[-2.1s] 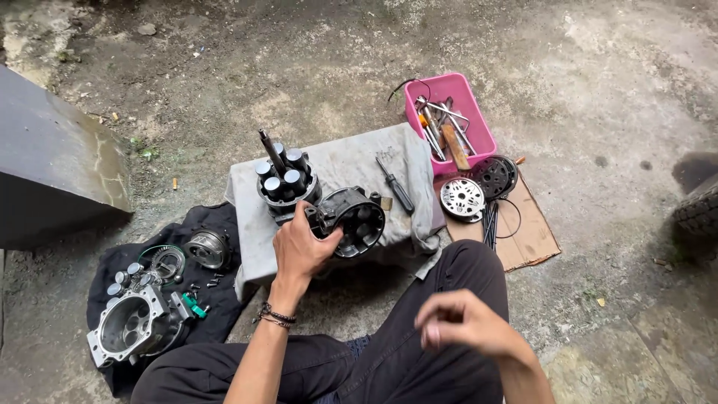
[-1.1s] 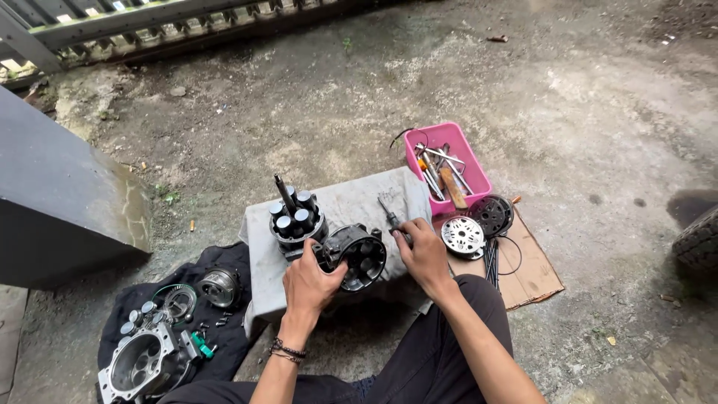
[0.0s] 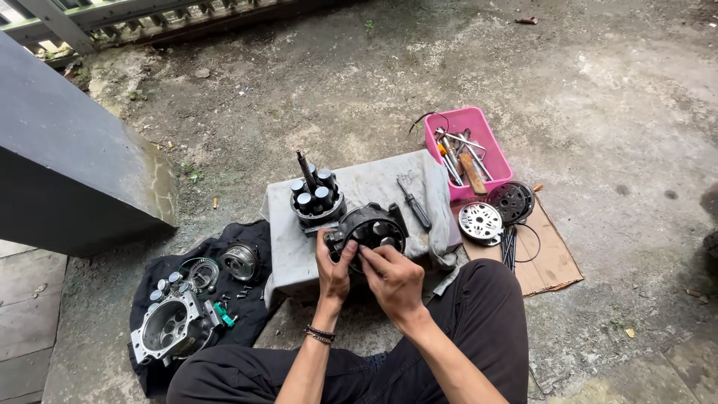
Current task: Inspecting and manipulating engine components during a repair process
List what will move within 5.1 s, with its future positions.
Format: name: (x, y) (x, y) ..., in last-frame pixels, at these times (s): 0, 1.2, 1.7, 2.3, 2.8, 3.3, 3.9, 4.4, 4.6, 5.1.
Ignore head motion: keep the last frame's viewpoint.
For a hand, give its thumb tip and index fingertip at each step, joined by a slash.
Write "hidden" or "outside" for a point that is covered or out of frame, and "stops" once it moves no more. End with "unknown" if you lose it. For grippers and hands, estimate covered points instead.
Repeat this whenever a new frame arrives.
left hand: (359, 240)/(346, 235) (381, 262)/(352, 239) (375, 269)/(346, 236) stops
right hand: (364, 253)/(361, 253) (368, 290)/(380, 290) (371, 294)/(380, 285) (375, 286)/(385, 282) (369, 301)/(380, 288) (374, 286)/(386, 278) (367, 291)/(381, 282) (367, 294)/(359, 268) (363, 287)/(364, 278) (372, 284)/(367, 269)

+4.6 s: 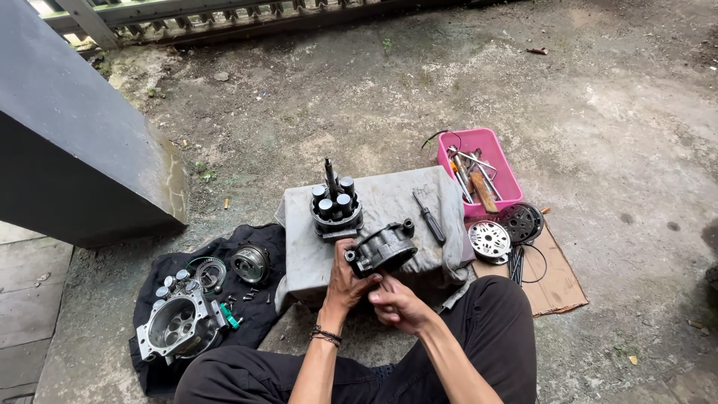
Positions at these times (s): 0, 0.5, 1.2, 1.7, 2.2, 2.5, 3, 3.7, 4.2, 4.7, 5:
dark metal cylinder block with round bores: (383, 249) (383, 248) (382, 247) (383, 249) (383, 249) (380, 244) (379, 245) (396, 237) (398, 230) stops
left hand: (383, 280)/(358, 244) (383, 279)/(358, 242) (381, 275)/(358, 242) (389, 280)/(360, 246) (388, 279)/(360, 247) (376, 267)/(358, 245) (365, 256)/(355, 247) (383, 259)/(396, 265) (390, 275)/(362, 220) (378, 243)/(369, 220) (373, 243)/(368, 220)
right hand: (373, 298)/(374, 289) (382, 296)/(377, 281) (400, 283)/(401, 284) (403, 268)/(381, 274) (395, 272)/(396, 280) (397, 276)/(392, 290) (401, 273)/(395, 265) (404, 243)/(410, 237) (409, 245)/(423, 224) (411, 245)/(422, 218) (441, 247)/(439, 234)

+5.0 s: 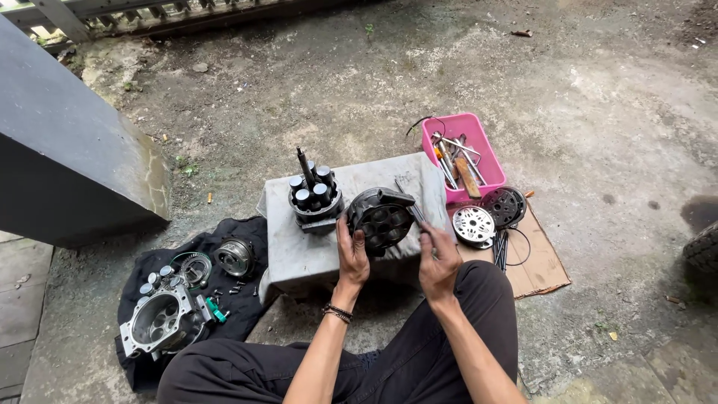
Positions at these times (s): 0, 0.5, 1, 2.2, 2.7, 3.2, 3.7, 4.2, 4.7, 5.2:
right hand: (422, 234)/(421, 221) (376, 266)/(372, 245) (378, 277)/(375, 249) (389, 277)/(379, 247) (393, 279)/(380, 245) (358, 282)/(371, 249) (361, 278)/(372, 250) (399, 258)/(403, 263) (403, 260)/(398, 256) (400, 258)/(398, 262)

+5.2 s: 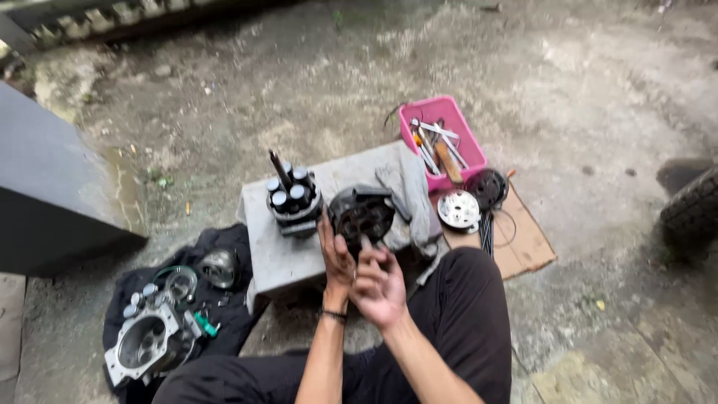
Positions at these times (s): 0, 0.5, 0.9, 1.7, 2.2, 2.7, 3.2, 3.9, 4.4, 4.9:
small piece of sandpaper: (365, 240) (364, 243) (379, 245) (387, 230) (375, 229) (373, 234) (375, 233) hidden hidden hidden
right hand: (386, 250)/(385, 254) (373, 240)/(376, 251) (380, 248)/(383, 254) (388, 238)/(388, 230) (385, 248)/(378, 226) (369, 267)/(374, 236) (375, 244)/(370, 227) (363, 235)/(364, 221) (393, 224)/(388, 225) (408, 225)/(401, 225)

